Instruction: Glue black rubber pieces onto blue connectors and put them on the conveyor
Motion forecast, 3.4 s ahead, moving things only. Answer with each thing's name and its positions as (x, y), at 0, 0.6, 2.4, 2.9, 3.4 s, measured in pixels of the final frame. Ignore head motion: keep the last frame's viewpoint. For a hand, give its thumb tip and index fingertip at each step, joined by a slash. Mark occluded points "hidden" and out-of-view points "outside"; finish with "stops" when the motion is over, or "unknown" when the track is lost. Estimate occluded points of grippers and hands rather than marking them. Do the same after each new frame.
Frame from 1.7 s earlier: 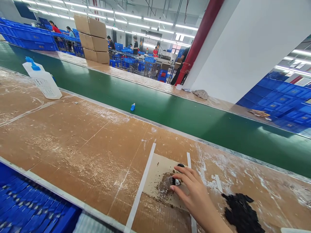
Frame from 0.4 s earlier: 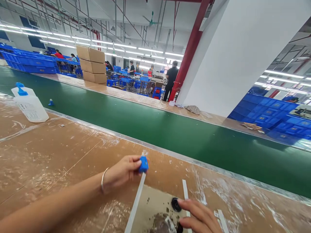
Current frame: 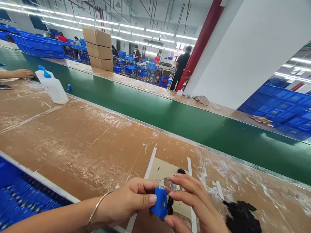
blue connector with clear tip: (159, 201) (156, 211) (153, 220) (155, 228) outside
small black rubber piece: (170, 205) (165, 214) (158, 224) outside outside
left hand: (160, 200)/(170, 199) (160, 211)/(167, 216) outside/(169, 215) outside/(159, 194) outside/(162, 203)
right hand: (170, 212)/(173, 196) (166, 223)/(167, 205) unknown

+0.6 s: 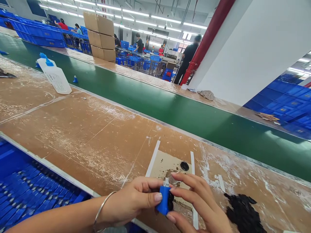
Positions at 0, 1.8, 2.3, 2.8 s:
blue connector with clear tip: (163, 198) (158, 206) (161, 213) (164, 223)
small black rubber piece: (171, 201) (162, 210) (164, 221) (167, 227)
left hand: (167, 198)/(172, 203) (167, 220)/(174, 202) outside/(163, 183) outside/(166, 191)

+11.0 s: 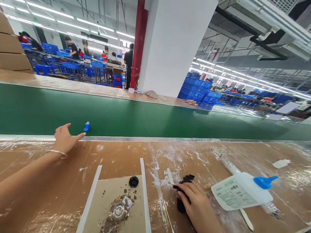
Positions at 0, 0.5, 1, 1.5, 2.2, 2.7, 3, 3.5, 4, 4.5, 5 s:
blue connector with clear tip: (86, 127) (93, 125) (101, 125) (86, 143) (76, 191) (68, 200) (74, 197) (78, 210) (84, 224) outside outside
small black rubber piece: (177, 188) (180, 183) hidden hidden hidden (132, 224) (115, 223) (115, 222) (113, 223) outside outside
left hand: (82, 134)/(69, 125) (94, 126)/(86, 122) (107, 126)/(104, 124) (90, 138)/(90, 139) (75, 189)/(87, 178) (79, 193)/(88, 187) (79, 198)/(89, 179) (82, 211)/(90, 196) (86, 225)/(97, 200) outside/(96, 208) outside/(95, 211)
right hand: (183, 191)/(177, 186) (181, 182)/(179, 178) unknown

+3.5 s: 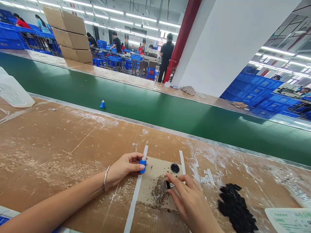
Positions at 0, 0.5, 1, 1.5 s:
blue connector with clear tip: (142, 166) (147, 176) (150, 185) (149, 185)
small black rubber piece: (168, 184) (167, 185) (156, 186) (153, 185)
left hand: (146, 167)/(147, 160) (151, 177)/(151, 165) (151, 188)/(153, 169) (152, 187)/(153, 171)
right hand: (173, 187)/(167, 175) (173, 187)/(167, 176) (161, 190)/(164, 175) (160, 191)/(154, 189)

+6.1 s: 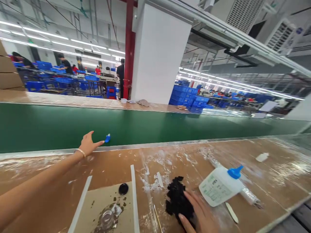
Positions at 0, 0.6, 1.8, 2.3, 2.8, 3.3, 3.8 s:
blue connector with clear tip: (107, 138) hidden (54, 209) (68, 212) (70, 224) (69, 225) (71, 231)
small black rubber piece: hidden hidden hidden hidden outside (107, 227) (101, 230)
left hand: (102, 141)/(93, 132) (117, 131)/(117, 132) (55, 219)/(61, 212) (66, 214)/(81, 195) (66, 227)/(77, 212) (66, 223)/(79, 211) (69, 231)/(81, 219)
right hand: (183, 214)/(182, 196) (179, 199)/(177, 185) (165, 223)/(164, 219) unknown

